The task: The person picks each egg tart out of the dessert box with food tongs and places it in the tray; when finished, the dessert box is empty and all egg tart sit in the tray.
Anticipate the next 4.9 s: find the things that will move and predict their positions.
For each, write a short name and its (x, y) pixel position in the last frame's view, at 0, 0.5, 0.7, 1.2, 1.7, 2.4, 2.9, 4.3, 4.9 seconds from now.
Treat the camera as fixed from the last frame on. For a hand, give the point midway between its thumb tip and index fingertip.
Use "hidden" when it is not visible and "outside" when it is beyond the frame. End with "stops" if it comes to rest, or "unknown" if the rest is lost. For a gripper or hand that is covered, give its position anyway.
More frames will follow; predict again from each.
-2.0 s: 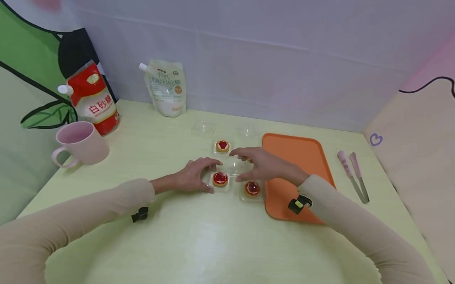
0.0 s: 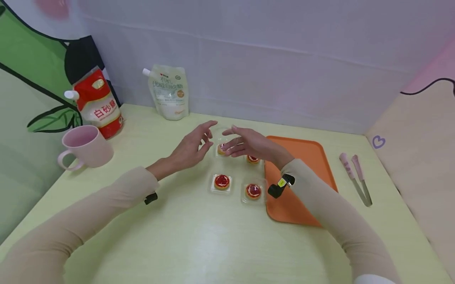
clear plastic dome lid: (220, 139) (213, 131) (209, 130) (202, 130) (193, 137) (191, 145) stops
left hand: (208, 133) (201, 128) (196, 125) (186, 124) (178, 132) (176, 139) (178, 141) (175, 137) (182, 131)
right hand: (220, 132) (215, 126) (212, 125) (203, 127) (194, 135) (191, 142) (193, 144) (197, 138) (219, 126)

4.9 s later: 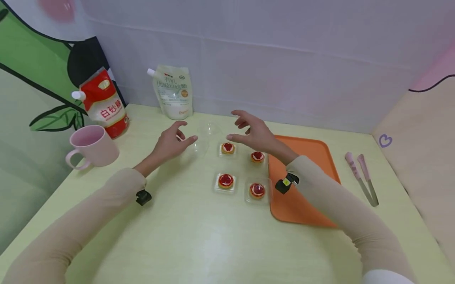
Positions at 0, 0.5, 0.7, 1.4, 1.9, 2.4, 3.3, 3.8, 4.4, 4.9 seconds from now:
left hand: (186, 131) (225, 151) (236, 164) (250, 186) (251, 189) (251, 189) (249, 186) stops
right hand: (223, 126) (248, 136) (252, 145) (257, 182) (257, 190) (256, 190) (253, 189) (252, 188) (254, 188) (255, 185)

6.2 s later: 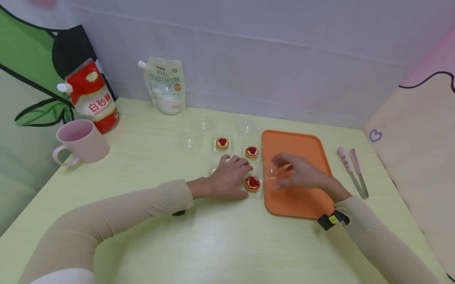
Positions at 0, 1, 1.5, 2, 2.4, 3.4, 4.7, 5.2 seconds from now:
clear plastic dome lid: (272, 172) (267, 163) (255, 153) (246, 146) (230, 137) (195, 140) (179, 166) (181, 166)
left hand: (244, 182) (246, 162) (244, 144) (236, 138) (219, 129) (180, 137) (165, 161) (167, 158)
right hand: (266, 173) (262, 165) (257, 152) (250, 140) (232, 137) (197, 140) (182, 162) (187, 157)

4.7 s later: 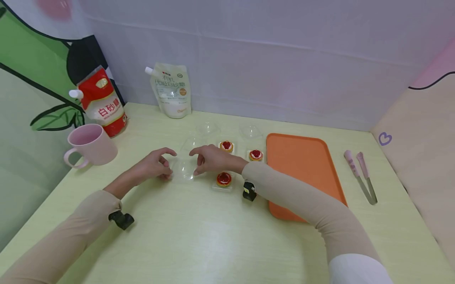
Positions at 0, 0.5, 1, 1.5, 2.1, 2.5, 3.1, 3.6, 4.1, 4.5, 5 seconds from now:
pink-tipped metal food tongs: (361, 177) (361, 177) (361, 177) (361, 177) (361, 177) (361, 177) (361, 177) (359, 174) (355, 173) (348, 171) (350, 172)
left hand: (170, 163) (172, 161) (167, 151) (191, 136) (222, 144) stops
right hand: (186, 164) (191, 159) (205, 148) (234, 132) (291, 133) (318, 145) (341, 162) (344, 168) (343, 167) (343, 164) (344, 167)

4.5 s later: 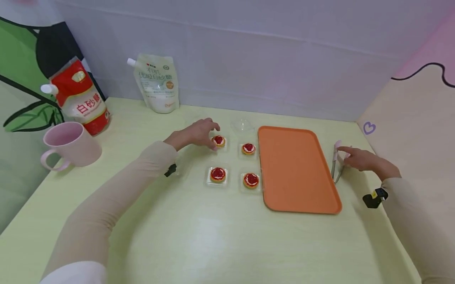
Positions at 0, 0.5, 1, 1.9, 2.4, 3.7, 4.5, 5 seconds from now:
pink-tipped metal food tongs: (339, 162) (341, 163) (343, 159) (351, 161) (353, 165) hidden (343, 121) (321, 117)
right hand: (333, 155) (334, 158) (336, 162) (343, 164) (342, 165) unknown

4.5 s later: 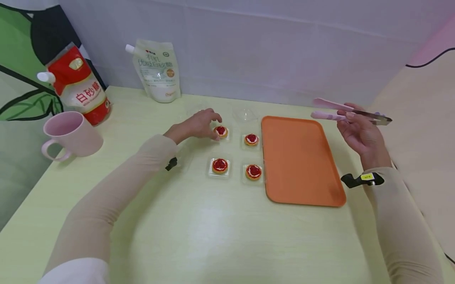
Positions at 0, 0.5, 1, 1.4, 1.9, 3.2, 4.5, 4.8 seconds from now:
pink-tipped metal food tongs: (352, 114) (329, 109) (290, 108) (261, 109) (245, 113) (232, 113) (243, 109) (257, 105)
egg tart with red topping: (221, 132) (221, 132) (221, 132) (221, 132) (221, 132) (221, 132) (228, 124) (238, 119)
right hand: (339, 109) (312, 105) (272, 107) (245, 111) (230, 116) (219, 121) (229, 115) (241, 110)

